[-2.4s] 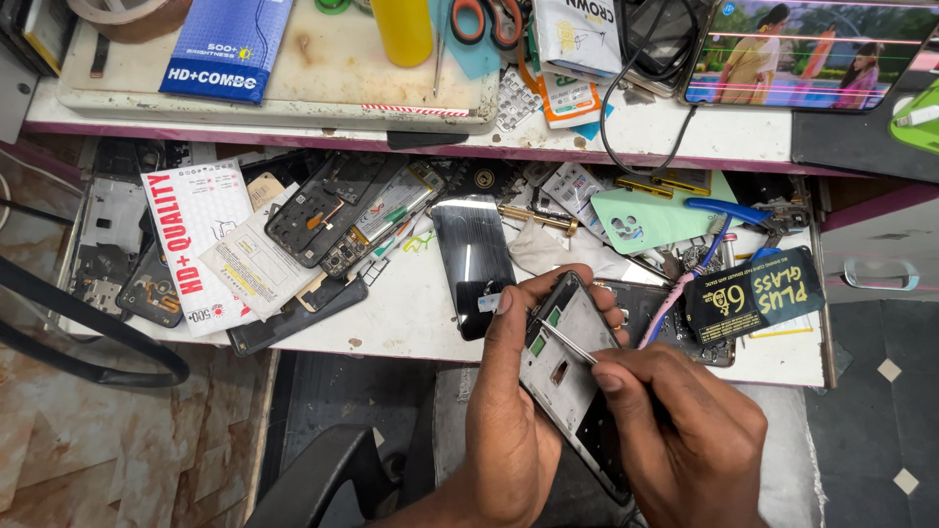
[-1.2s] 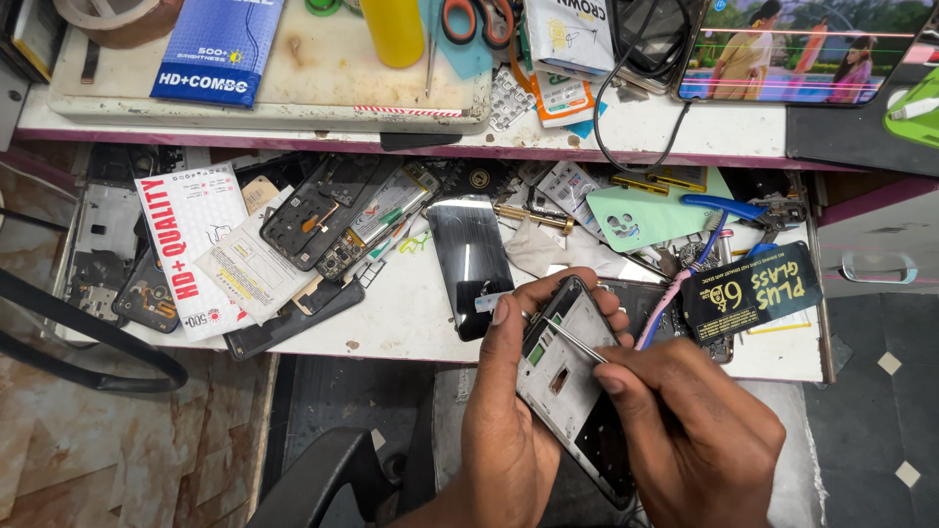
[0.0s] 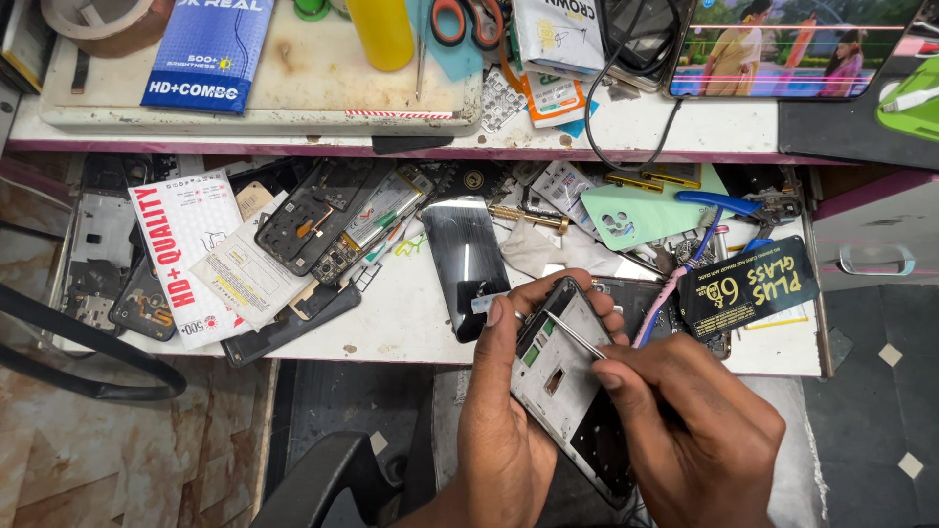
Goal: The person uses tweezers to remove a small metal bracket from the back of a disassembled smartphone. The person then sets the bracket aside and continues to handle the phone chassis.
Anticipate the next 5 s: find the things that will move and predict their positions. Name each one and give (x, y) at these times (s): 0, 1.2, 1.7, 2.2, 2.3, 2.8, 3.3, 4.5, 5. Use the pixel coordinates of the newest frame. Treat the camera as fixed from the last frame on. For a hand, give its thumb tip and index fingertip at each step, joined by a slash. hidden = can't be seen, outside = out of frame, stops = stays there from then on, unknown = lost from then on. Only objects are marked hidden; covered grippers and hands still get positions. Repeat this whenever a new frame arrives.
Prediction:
metal tweezers: (599, 356) (602, 357) (603, 357) (607, 356) (610, 358) (623, 359) (625, 365) (614, 357) (601, 349)
left hand: (486, 307)/(575, 286) (477, 306)/(565, 289) (477, 307)/(565, 291) (475, 307)/(571, 293) (469, 304)/(574, 292) (553, 318)/(572, 292) (558, 329)/(568, 291) (583, 321)/(560, 283) (579, 314)/(554, 279)
right hand: (601, 361)/(617, 349) (610, 365)/(616, 346) (614, 364)/(618, 350) (610, 366)/(619, 348) (612, 364)/(624, 345) (613, 362)/(630, 344) (609, 366)/(639, 350) (605, 368)/(635, 347) (609, 377)/(622, 348)

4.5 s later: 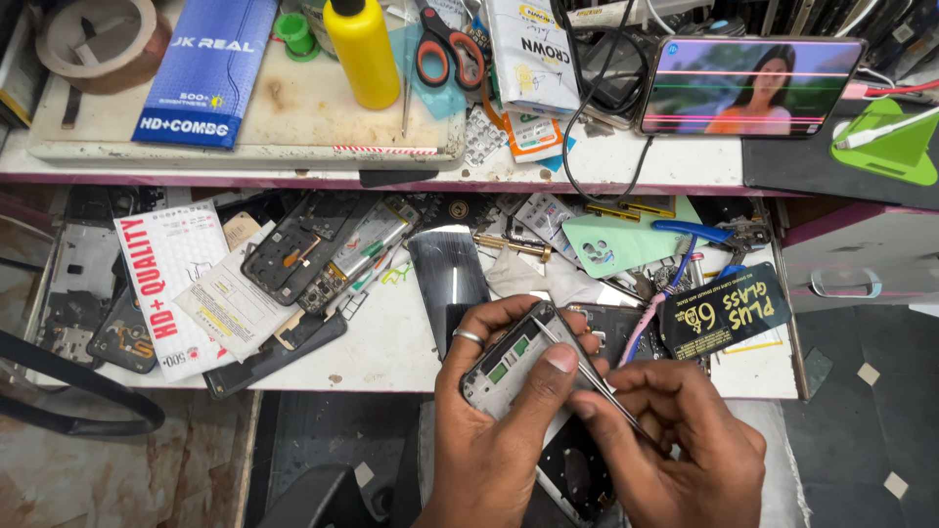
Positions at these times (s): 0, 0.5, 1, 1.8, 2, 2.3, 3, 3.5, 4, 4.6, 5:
disassembled smartphone chassis: (546, 411) (545, 411) (539, 414) (537, 412) (535, 414) (533, 413) (532, 413) (529, 412) (525, 411) (513, 391) (515, 399)
metal tweezers: (597, 383) (585, 375) (583, 376) (588, 374) (596, 379) (590, 377) (581, 380) (579, 379) (586, 414) (598, 410) (598, 430)
left hand: (564, 348)/(544, 311) (561, 342)/(537, 308) (560, 343)/(535, 307) (557, 340)/(534, 312) (555, 339)/(533, 313) (554, 339)/(532, 312) (555, 338)/(532, 314) (552, 336)/(530, 314) (556, 337)/(534, 314) (477, 305)/(500, 308) (473, 296)/(496, 314)
right hand: (589, 393)/(618, 373) (593, 403)/(605, 373) (611, 403)/(609, 394) (611, 402)/(616, 380) (609, 404)/(619, 390) (613, 399)/(608, 384) (597, 403)/(595, 388) (602, 396)/(575, 401) (610, 402)/(562, 439) (618, 433)/(584, 401) (618, 433)/(598, 405)

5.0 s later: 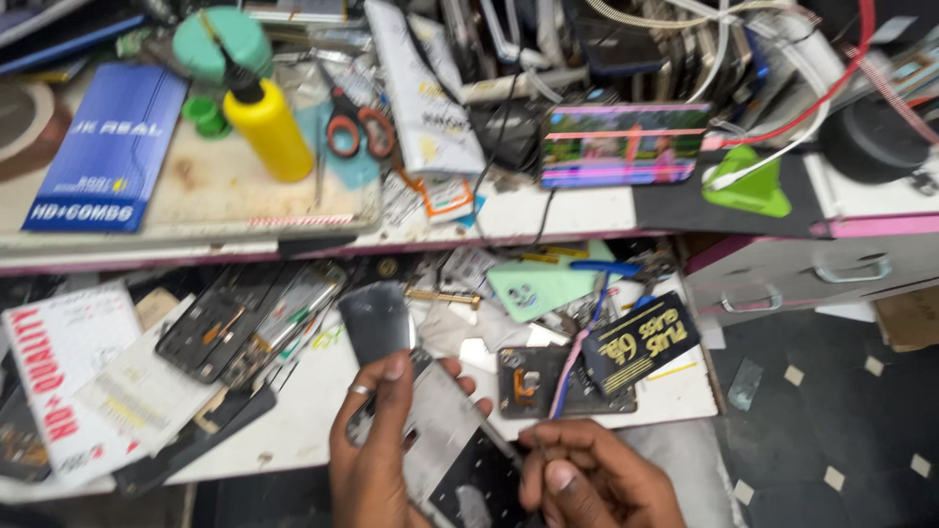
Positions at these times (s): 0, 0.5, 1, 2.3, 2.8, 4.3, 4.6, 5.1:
disassembled smartphone chassis: (448, 452) (467, 424) (515, 431) (543, 483) (521, 496) (511, 505) stops
metal tweezers: (537, 466) (619, 391) (684, 331) hidden (559, 423) (545, 430) (535, 428) (533, 422)
left hand: (395, 353)/(423, 366) (428, 331)/(453, 348) (489, 321)/(503, 346) (481, 373)/(558, 373) (465, 386)/(532, 380) (453, 386)/(533, 391) stops
right hand: (555, 467)/(536, 441) (580, 440)/(572, 444) (699, 394)/(688, 395) (644, 443)/(651, 409) (564, 433)/(552, 396) (560, 444)/(540, 407) stops

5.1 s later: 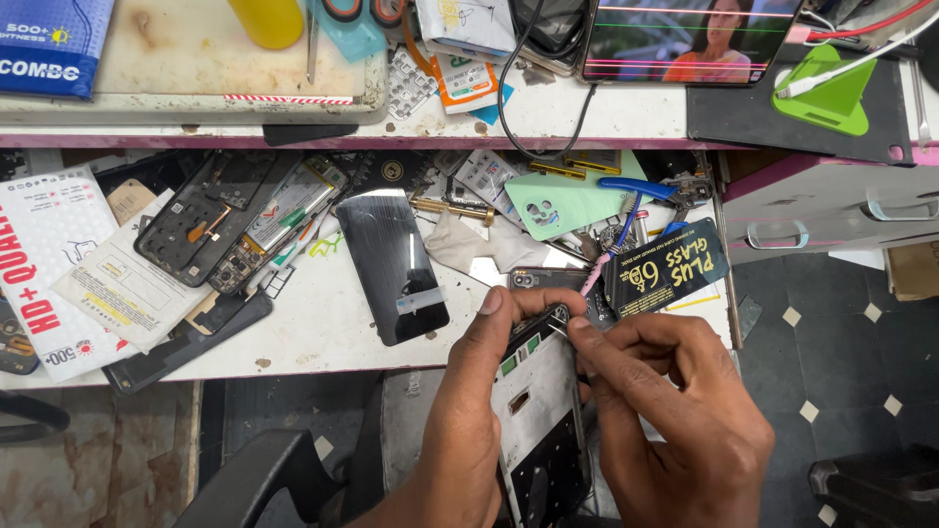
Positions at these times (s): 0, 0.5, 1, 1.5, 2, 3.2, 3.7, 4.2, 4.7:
disassembled smartphone chassis: (537, 417) (541, 418) (547, 418) (547, 416) (551, 421) (548, 414) (540, 412) (552, 434) (544, 423)
metal tweezers: (569, 336) (563, 341) (569, 340) (587, 356) (586, 339) (542, 400) (619, 405) (644, 346) (687, 381)
small thin metal bracket: hidden hidden hidden hidden (540, 338) (522, 369) (582, 352) (620, 333) hidden
left hand: (487, 293)/(576, 305) (480, 291)/(575, 307) (484, 292)/(585, 310) (497, 297)/(593, 306) (496, 294)/(593, 313) (487, 288)/(585, 306) (471, 278)/(572, 293) (501, 282)/(621, 315) (485, 280)/(597, 285)
right hand: (595, 359)/(579, 324) (599, 372)/(576, 327) (597, 369)/(585, 329) (595, 363)/(601, 327) (609, 359)/(607, 325) (563, 411)/(560, 384) (606, 418)/(604, 388) (652, 364)/(646, 328) (649, 377)/(660, 336)

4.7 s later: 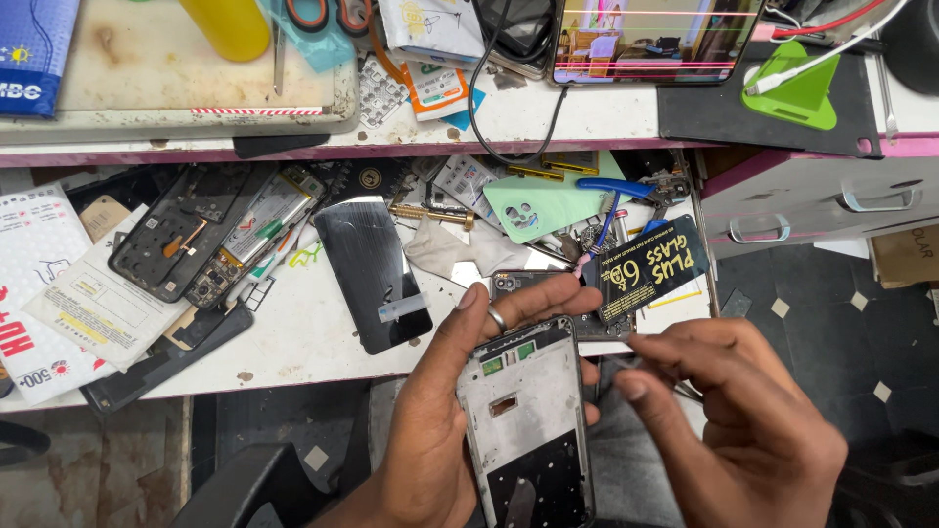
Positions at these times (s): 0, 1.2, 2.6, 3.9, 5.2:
disassembled smartphone chassis: (527, 428) (529, 424) (526, 390) (528, 426) (527, 427)
metal tweezers: (668, 381) (611, 395) (560, 383) (567, 382) (566, 389)
left hand: (463, 289)/(575, 289) (478, 304)/(573, 308) (472, 295)/(573, 300) (551, 390)/(596, 333) (551, 381)/(591, 334)
right hand: (631, 378)/(640, 337) (588, 394)/(600, 354) (544, 403)/(555, 380) (559, 416)/(553, 418) (557, 413)/(549, 412)

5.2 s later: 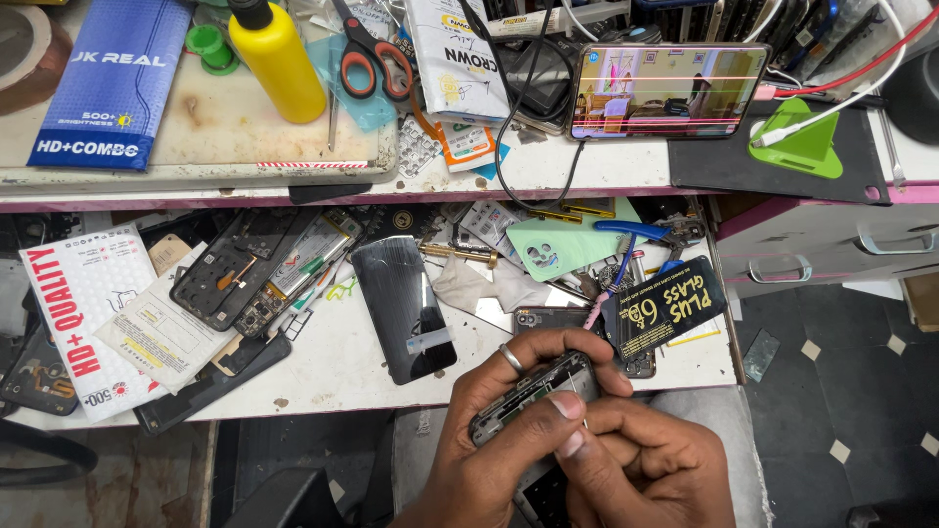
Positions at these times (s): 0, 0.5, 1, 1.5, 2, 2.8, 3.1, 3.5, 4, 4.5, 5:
disassembled smartphone chassis: (543, 444) (542, 441) (542, 460) (540, 467) (539, 472) (541, 466) (543, 469) (542, 469) (544, 470) (537, 456) (541, 445)
metal tweezers: (581, 415) (599, 411) (603, 371) (599, 368) (597, 373) (594, 372) (593, 388) (594, 375) (592, 386) (593, 424) (570, 435)
left hand: (565, 401)/(602, 360) (575, 394)/(600, 352) (457, 308)/(592, 347) (449, 307)/(591, 356) (445, 307)/(578, 359) (452, 305)/(580, 358) (457, 310)/(581, 361) (455, 311)/(578, 361) (461, 311)/(579, 361) (476, 339)/(565, 359) (476, 369)/(569, 375)
right hand: (572, 439)/(565, 438) (588, 433)/(580, 429) (634, 387)/(626, 345) (637, 377)/(616, 346) (626, 379)/(610, 354) (626, 379)/(611, 354) (620, 384)/(610, 365) (621, 382)/(609, 358) (622, 384)/(612, 366) (572, 394)/(578, 370) (562, 398)/(564, 375)

